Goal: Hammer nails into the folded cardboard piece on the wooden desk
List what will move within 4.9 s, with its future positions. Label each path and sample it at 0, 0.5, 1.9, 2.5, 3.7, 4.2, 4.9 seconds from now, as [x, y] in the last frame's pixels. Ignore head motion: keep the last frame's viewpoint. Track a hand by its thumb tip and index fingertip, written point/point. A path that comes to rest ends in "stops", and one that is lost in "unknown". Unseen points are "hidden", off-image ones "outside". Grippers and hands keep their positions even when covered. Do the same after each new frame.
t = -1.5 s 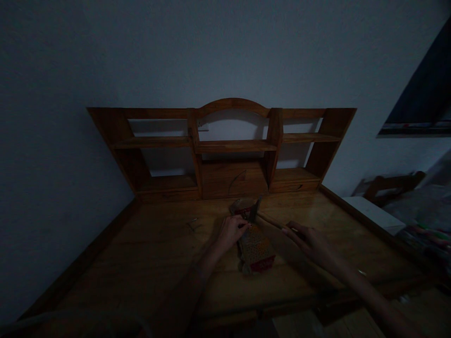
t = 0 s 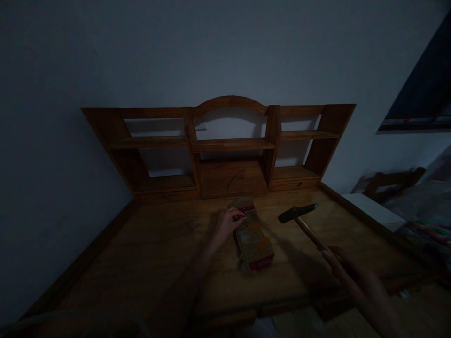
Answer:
wooden-handled hammer: [311, 235] [314, 243] stops
small metal nail: hidden hidden hidden hidden hidden [190, 202] [235, 219]
right hand: [327, 261]/[323, 251] [333, 271]/[327, 257] [330, 267]/[321, 262] stops

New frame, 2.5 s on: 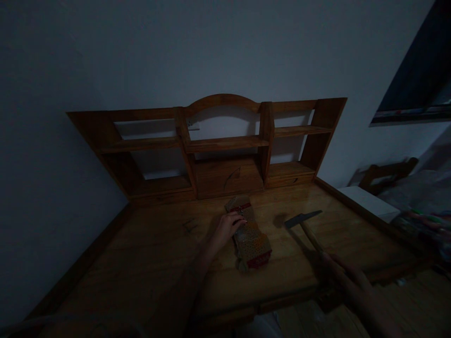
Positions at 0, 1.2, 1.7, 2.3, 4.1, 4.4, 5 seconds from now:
wooden-handled hammer: [313, 241] [313, 240] [313, 239] [312, 239] [311, 240] [310, 240] [301, 235]
small metal nail: hidden hidden [187, 203] [232, 218] [246, 225] stops
right hand: [328, 260]/[322, 256] [327, 259]/[323, 257] [327, 261]/[321, 257] [326, 259]/[321, 257] [326, 255]/[320, 259] [326, 258]/[321, 257] [314, 256]/[309, 251]

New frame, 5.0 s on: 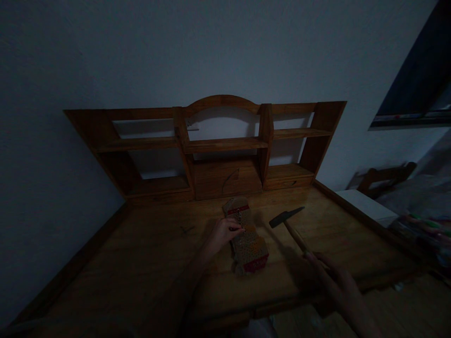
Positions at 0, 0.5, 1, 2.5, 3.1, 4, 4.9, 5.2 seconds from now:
wooden-handled hammer: [297, 239] [293, 238] [291, 238] [281, 234] [270, 237] stops
left hand: [244, 231]/[244, 232] [237, 224]/[237, 221] [242, 224]/[243, 224] [244, 234]/[243, 231] stops
right hand: [310, 261]/[305, 256] [303, 253]/[298, 253] [302, 252]/[297, 254] [294, 249]/[289, 243] [279, 248]/[277, 246] stops

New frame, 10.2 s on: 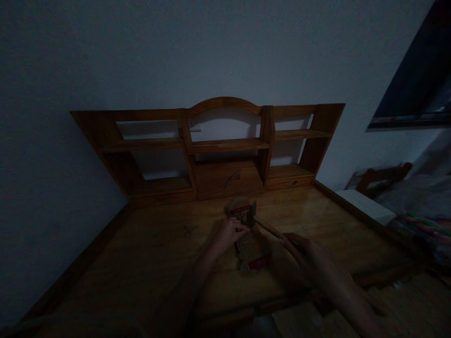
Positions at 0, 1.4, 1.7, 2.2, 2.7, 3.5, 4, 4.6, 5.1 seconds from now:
wooden-handled hammer: [274, 233] [319, 235] stops
left hand: [248, 231]/[249, 231] [239, 225]/[249, 219] [239, 224]/[249, 218] [238, 223]/[248, 210] [237, 221]/[246, 210] [235, 221]/[246, 212] [235, 221]/[243, 209] [237, 223]/[244, 208] [224, 211]/[226, 197]
right hand: [287, 242]/[281, 241] [329, 250]/[324, 253] [329, 250]/[324, 252] [329, 249]/[322, 254] [328, 249]/[322, 252] [329, 250]/[322, 253] [329, 249]/[322, 254] [329, 249]/[321, 256] [328, 248]/[322, 252]

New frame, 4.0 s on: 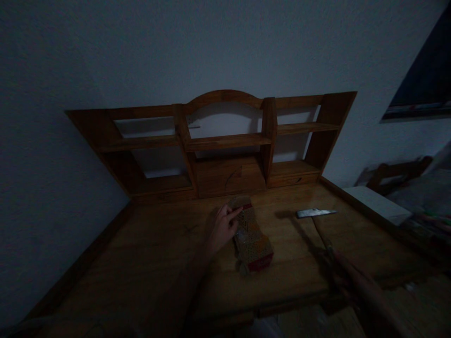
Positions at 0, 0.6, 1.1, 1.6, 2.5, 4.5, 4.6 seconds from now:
left hand: [235, 221]/[243, 208] [237, 223]/[244, 207] [223, 210]/[226, 196] [226, 212]/[236, 205] [232, 221]/[244, 207] [195, 221]/[194, 220] [195, 215]/[194, 214]

